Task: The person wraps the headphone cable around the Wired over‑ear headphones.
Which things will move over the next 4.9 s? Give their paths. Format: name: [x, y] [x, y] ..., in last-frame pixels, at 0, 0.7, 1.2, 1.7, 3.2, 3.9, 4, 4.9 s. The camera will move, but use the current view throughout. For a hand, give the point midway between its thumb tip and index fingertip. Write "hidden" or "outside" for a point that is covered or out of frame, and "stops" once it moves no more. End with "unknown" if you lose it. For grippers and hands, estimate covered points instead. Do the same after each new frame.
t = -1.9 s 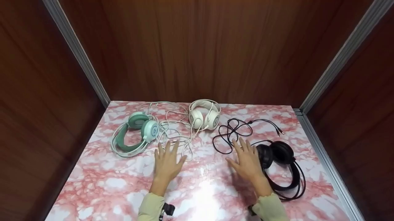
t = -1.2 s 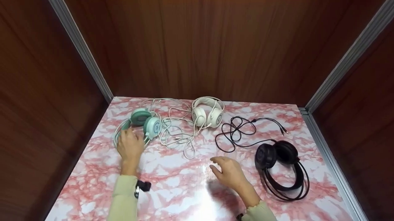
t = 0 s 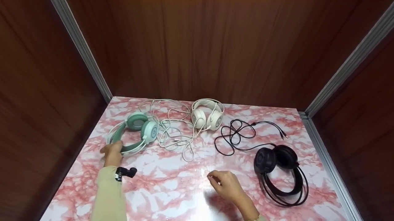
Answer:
mint green wired headphones: [132, 133] [126, 147] [120, 159] [144, 154] [226, 138] [178, 128] [176, 128] [168, 122]
left hand: [119, 145] [116, 155] [102, 174] [121, 165] [189, 142] [166, 136] [163, 136] [157, 131]
right hand: [211, 176] [215, 185] [219, 186] [220, 181] unknown

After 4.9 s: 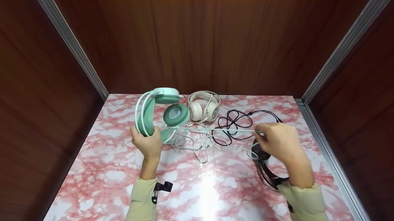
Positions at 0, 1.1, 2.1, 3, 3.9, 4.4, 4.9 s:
mint green wired headphones: [161, 115] [183, 126] [203, 142] [160, 108] [144, 117] [163, 126] [177, 136]
left hand: [151, 125] [170, 123] [166, 131] [143, 126] [128, 128] [149, 130] [162, 131]
right hand: [257, 132] [299, 103] [239, 95] [220, 148] [259, 140] [263, 127] [268, 111]

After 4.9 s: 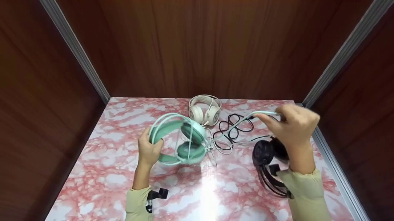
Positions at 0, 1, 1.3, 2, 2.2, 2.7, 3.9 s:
mint green wired headphones: [179, 139] [192, 142] [187, 123] [153, 118] [150, 121] [128, 124] [179, 139]
left hand: [163, 135] [157, 141] [157, 133] [135, 135] [132, 138] [115, 141] [163, 131]
right hand: [270, 115] [226, 122] unknown

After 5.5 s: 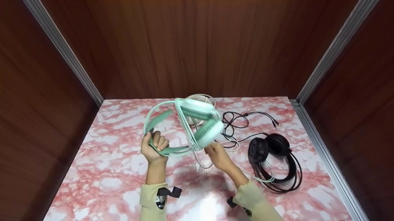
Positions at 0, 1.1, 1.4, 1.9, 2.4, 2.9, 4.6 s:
mint green wired headphones: [185, 126] [152, 119] [156, 121] [155, 120] [152, 124] [167, 133] [190, 138]
left hand: [154, 133] [130, 135] [133, 135] [134, 133] [138, 126] [153, 128] [159, 138]
right hand: [209, 145] [241, 150] [247, 145] [246, 155] [254, 156] [256, 130] [211, 146]

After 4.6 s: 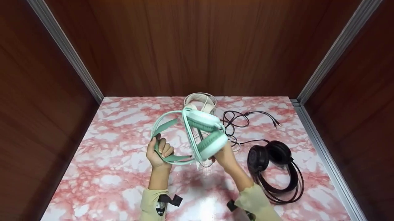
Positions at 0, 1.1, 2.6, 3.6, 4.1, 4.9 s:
mint green wired headphones: [191, 137] [203, 143] [197, 163] [143, 138] [140, 141] [140, 142]
left hand: [160, 136] [185, 151] [188, 155] [135, 136] [131, 140] [125, 149]
right hand: [212, 145] [222, 143] [211, 147] [229, 166] [227, 172] [226, 173]

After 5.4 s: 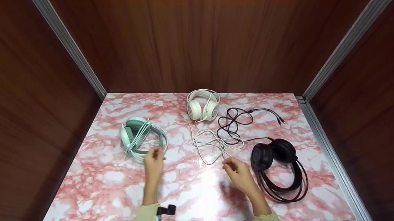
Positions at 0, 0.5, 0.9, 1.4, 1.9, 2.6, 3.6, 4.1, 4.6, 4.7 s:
white wired headphones: [203, 106] [203, 106] [203, 104] [203, 103] [203, 104] [196, 131] [199, 149] [198, 146] [194, 131] [186, 130]
left hand: [165, 147] [197, 147] [203, 151] [200, 146] [193, 150] [170, 138] [176, 150] [172, 151] [174, 147] [169, 146]
right hand: [226, 162] [214, 136] [201, 111] [198, 109] [199, 111] [217, 138] [229, 152] [228, 139] [200, 149] [202, 151]

